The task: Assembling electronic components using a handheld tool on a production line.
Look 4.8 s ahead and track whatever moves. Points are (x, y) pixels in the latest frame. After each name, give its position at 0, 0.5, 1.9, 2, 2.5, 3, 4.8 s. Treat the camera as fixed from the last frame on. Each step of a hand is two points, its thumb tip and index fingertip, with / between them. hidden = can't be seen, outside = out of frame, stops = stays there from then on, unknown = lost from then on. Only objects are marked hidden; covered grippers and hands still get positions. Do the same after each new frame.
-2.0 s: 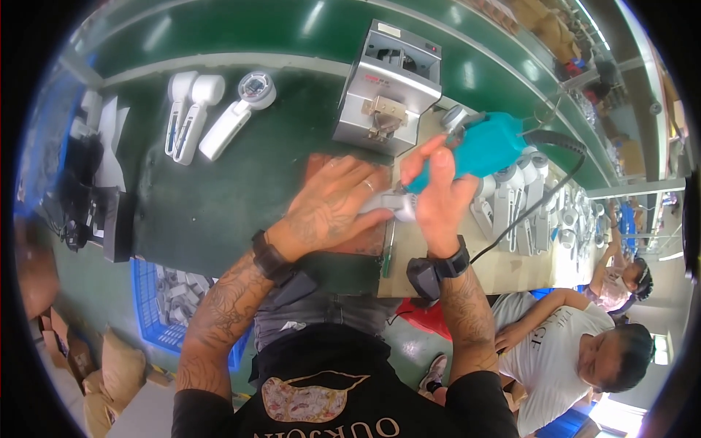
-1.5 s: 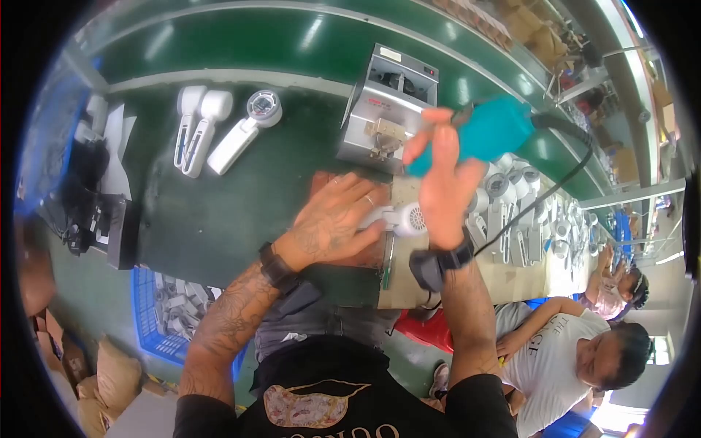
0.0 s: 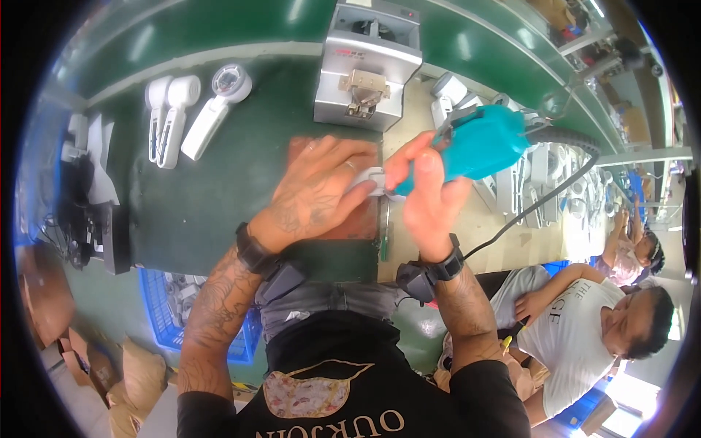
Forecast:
teal electric screwdriver: (473, 148) (519, 281) (547, 242) (547, 239) (503, 197) (523, 210) (458, 122)
white handheld fan: (372, 181) (281, 140) (220, 125) stops
white handheld fan: hidden hidden hidden hidden (417, 182) (373, 196) (368, 184)
left hand: (366, 188)/(369, 168) (274, 170)/(250, 154) (523, 183)/(492, 154) (517, 177)/(493, 152) (398, 197)/(395, 174) (365, 195)/(362, 176) (362, 197)/(363, 173)
right hand: (426, 156)/(408, 149) (510, 304)/(470, 249) (530, 245)/(513, 222) (531, 241)/(514, 219) (478, 201)/(468, 183) (498, 202)/(473, 182) (411, 121)/(395, 130)

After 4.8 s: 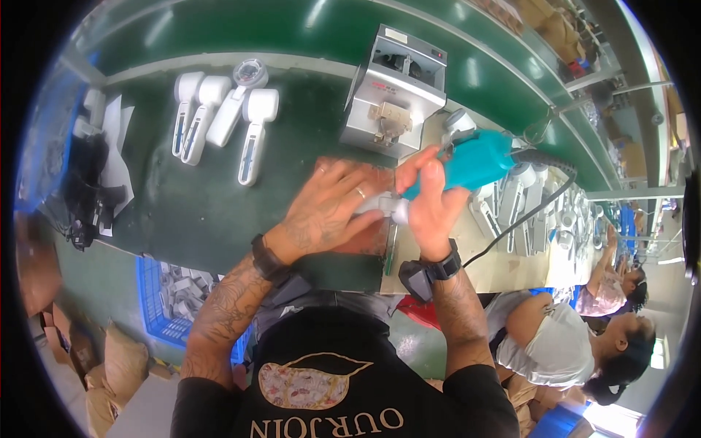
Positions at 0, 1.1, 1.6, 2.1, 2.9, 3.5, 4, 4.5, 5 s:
teal electric screwdriver: (469, 164) (488, 165) (469, 191) (493, 220) (502, 285) (477, 258) (459, 225) (498, 257) (513, 176)
white handheld fan: (383, 206) (385, 205) (382, 206) (384, 224) (241, 126) stops
white handheld fan: hidden hidden hidden hidden hidden (447, 114) (397, 210) (399, 226) (395, 227)
left hand: (376, 216)/(378, 195) (374, 208)/(383, 182) (373, 211)/(378, 191) (368, 233)/(375, 218) (454, 167)/(444, 155) (436, 126)/(427, 115) (404, 215)/(410, 195) (381, 234)/(384, 219) (384, 237)/(388, 217)
right hand: (431, 160)/(415, 163) (450, 154)/(429, 147) (437, 186)/(419, 176) (465, 214)/(441, 194) (466, 285)/(465, 256) (465, 281)/(466, 267) (444, 250)/(446, 235) (459, 257)/(452, 240) (505, 173)/(457, 144)

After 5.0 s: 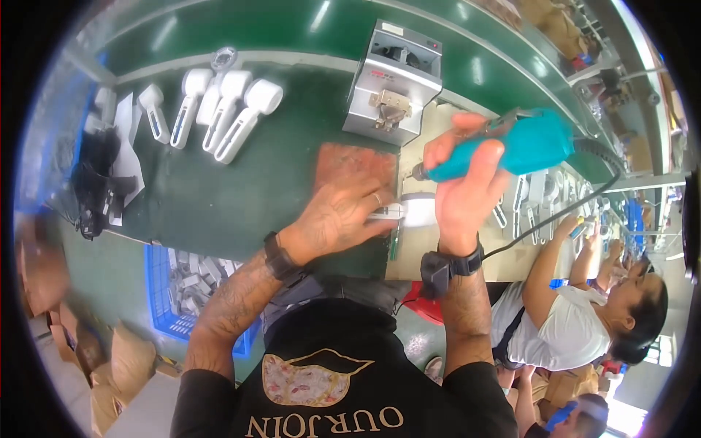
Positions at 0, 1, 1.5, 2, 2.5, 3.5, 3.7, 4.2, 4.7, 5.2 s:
teal electric screwdriver: (509, 148) (485, 194) (486, 193) (476, 80) (444, 81) (462, 134) (469, 111) (453, 74) (482, 163) (468, 165)
white handheld fan: (400, 210) (392, 222) (394, 219) (391, 190) (385, 186) (388, 187) (392, 187) (387, 186) stops
left hand: (389, 220)/(392, 200) (387, 227)/(377, 211) (392, 226)/(387, 203) (383, 200)/(386, 175) (382, 198)/(385, 169) (383, 195)/(388, 163) (386, 197)/(386, 170) (381, 190)/(389, 164) (381, 191)/(384, 173) (379, 192)/(386, 169)
right hand: (500, 143)/(454, 122) (456, 203)/(426, 164) (457, 201)/(425, 165) (444, 68)/(424, 68) (416, 76)/(400, 79) (430, 127)/(413, 142) (434, 102)/(418, 107) (423, 66)/(406, 74) (448, 162)/(427, 144) (434, 166)/(417, 162)

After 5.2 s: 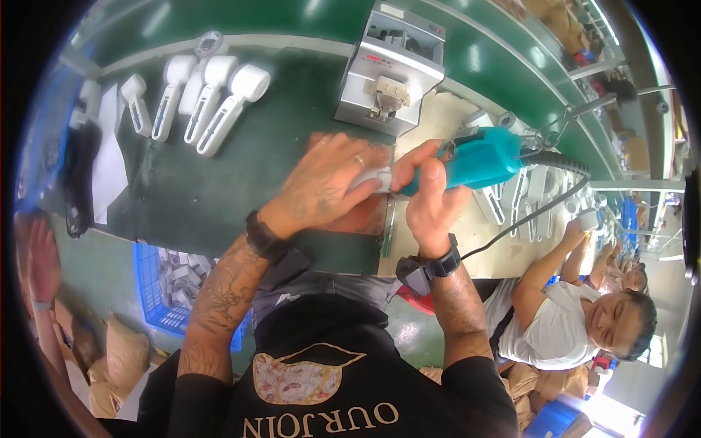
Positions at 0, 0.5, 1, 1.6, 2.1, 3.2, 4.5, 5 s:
teal electric screwdriver: (471, 162) (509, 219) (514, 265) (470, 234) (450, 189) (523, 152) (477, 142) (465, 133)
white handheld fan: (377, 178) (385, 208) (234, 123) stops
white handheld fan: hidden hidden (500, 153) (489, 149) (438, 205) (400, 198) (377, 190) (375, 186)
left hand: (371, 185)/(379, 161) (359, 213)/(368, 195) (358, 132)/(350, 114) (456, 139)/(441, 119) (378, 197)/(383, 172) (378, 198)/(380, 175) (378, 201)/(382, 167) (383, 195)/(384, 166)
right hand: (434, 162)/(414, 156) (501, 225)/(459, 184) (491, 282)/(464, 234) (445, 250)/(448, 223) (426, 208)/(440, 175) (498, 141)/(460, 117) (444, 134)/(423, 123) (433, 127)/(414, 134)

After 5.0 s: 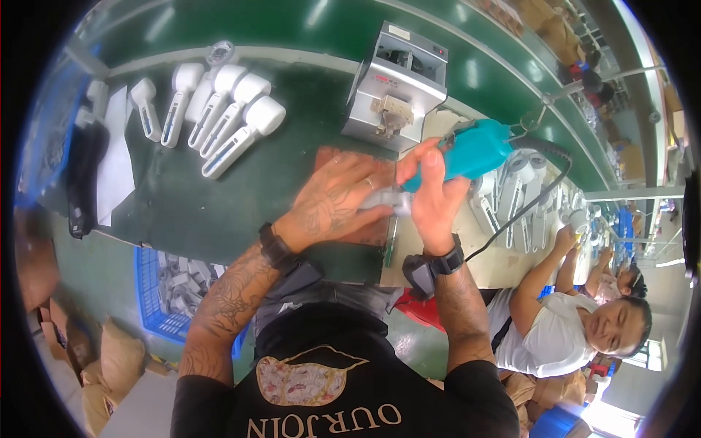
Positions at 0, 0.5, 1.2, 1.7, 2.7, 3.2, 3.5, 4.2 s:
teal electric screwdriver: (466, 153) (463, 93) (486, 188) (476, 192) (523, 259) (497, 248) (454, 215) (463, 240)
white handheld fan: (383, 201) (379, 203) (387, 200) (386, 203) (402, 233) (303, 147) (274, 148) (279, 149)
left hand: (387, 210)/(389, 182) (388, 210)/(392, 183) (380, 203)/(388, 183) (376, 205)/(388, 183) (367, 239)/(386, 221) (276, 162)/(268, 146) (253, 155)/(244, 135) (261, 151)/(251, 132)
right hand: (437, 148)/(419, 153) (430, 81)/(418, 80) (453, 182)/(434, 163) (438, 191)/(420, 183) (510, 263)/(485, 226) (455, 251)/(451, 226) (434, 234)/(444, 213) (442, 264)/(447, 249)

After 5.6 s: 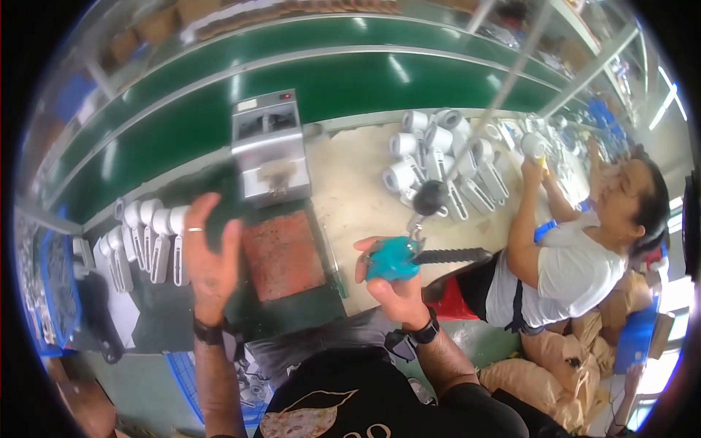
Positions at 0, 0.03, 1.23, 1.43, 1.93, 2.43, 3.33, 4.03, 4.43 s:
teal electric screwdriver: (392, 260) (394, 259) (415, 223) (400, 212) (360, 171) (359, 204) (298, 123) (348, 169) (396, 189)
white handheld fan: hidden hidden (353, 224) (322, 240) (328, 244) (323, 250) (312, 239) (319, 239) (322, 234)
left hand: (228, 224)/(212, 197) (247, 221)/(234, 196) (340, 242)/(343, 218) (310, 253)/(315, 230) (319, 251)/(311, 235) (319, 254)/(311, 240) (321, 248)/(313, 223) (313, 243)/(312, 225) (314, 249)/(312, 221)
right hand: (368, 285)/(367, 249) (370, 283)/(370, 247) (392, 239)/(388, 212) (376, 227)/(367, 205) (337, 186)/(319, 163) (330, 221)/(324, 195) (276, 134)/(273, 143) (318, 183)/(314, 174) (368, 201)/(350, 183)

